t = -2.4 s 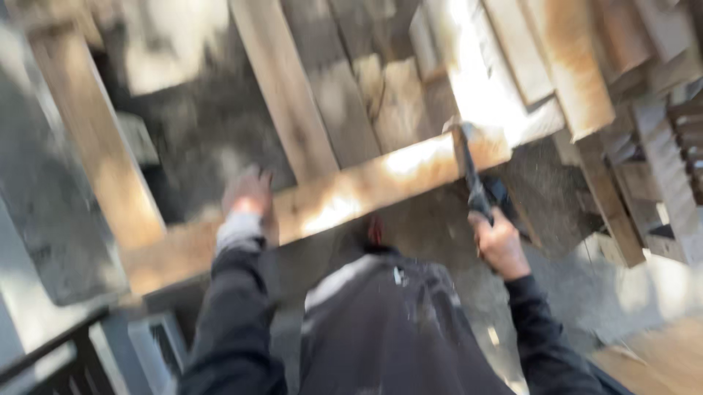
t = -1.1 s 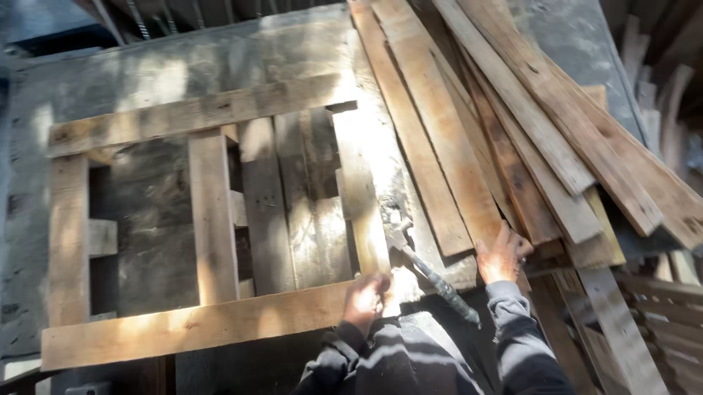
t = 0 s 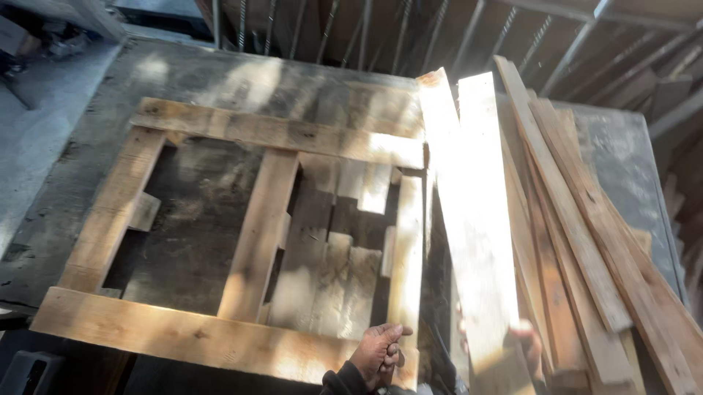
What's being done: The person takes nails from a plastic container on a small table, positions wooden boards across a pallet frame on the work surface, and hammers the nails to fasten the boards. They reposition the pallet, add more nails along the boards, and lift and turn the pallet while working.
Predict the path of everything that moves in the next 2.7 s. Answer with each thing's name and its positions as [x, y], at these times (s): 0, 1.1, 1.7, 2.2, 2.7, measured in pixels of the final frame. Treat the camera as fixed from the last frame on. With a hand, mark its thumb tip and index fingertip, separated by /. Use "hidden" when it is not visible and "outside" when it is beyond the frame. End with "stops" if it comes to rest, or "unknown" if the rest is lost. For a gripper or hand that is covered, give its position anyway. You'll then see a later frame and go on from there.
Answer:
wooden board with reddish end: [454, 208] [207, 256] [184, 258] [231, 280] [231, 280]
rough wide wooden board: [490, 219] [267, 201] [267, 201] [294, 212] [242, 210]
left hand: [397, 325]/[405, 332] [207, 279]/[214, 291] [191, 266]/[198, 281] [151, 187]/[161, 202] [141, 203]/[140, 213]
right hand: [508, 321]/[468, 297] [315, 266]/[315, 229] [277, 265]/[277, 248] [385, 252]/[392, 247] [422, 281]/[436, 279]

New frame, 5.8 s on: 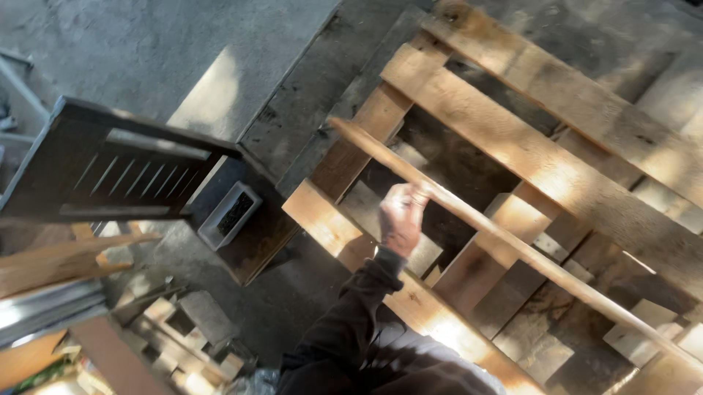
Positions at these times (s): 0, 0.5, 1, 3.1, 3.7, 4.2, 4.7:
wooden board with reddish end: [511, 239] [518, 224] [530, 238] [471, 226] [466, 227] [490, 240] [501, 230]
left hand: [428, 189]/[413, 186] [436, 197]/[435, 176] [364, 133]/[359, 133] [337, 123]/[337, 127] [332, 125]/[335, 124] [557, 320]/[552, 283] [588, 354]/[578, 303]

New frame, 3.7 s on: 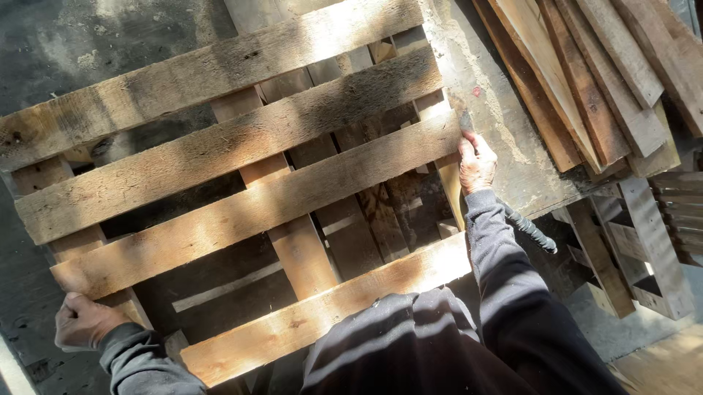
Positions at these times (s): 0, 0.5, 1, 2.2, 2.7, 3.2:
light wooden board: [546, 71] [546, 71] outside [274, 205] [245, 307] [255, 295]
left hand: [62, 295]/[67, 289] [367, 186]/[339, 170] [391, 187]/[355, 166] [333, 174]/[344, 177] [195, 305]/[198, 308] [209, 287]/[202, 290]
right hand: [463, 142]/[462, 132] [457, 140]/[456, 130] [521, 115]/[536, 93] [451, 174]/[435, 152] [364, 206]/[356, 196] [372, 204]/[367, 192]

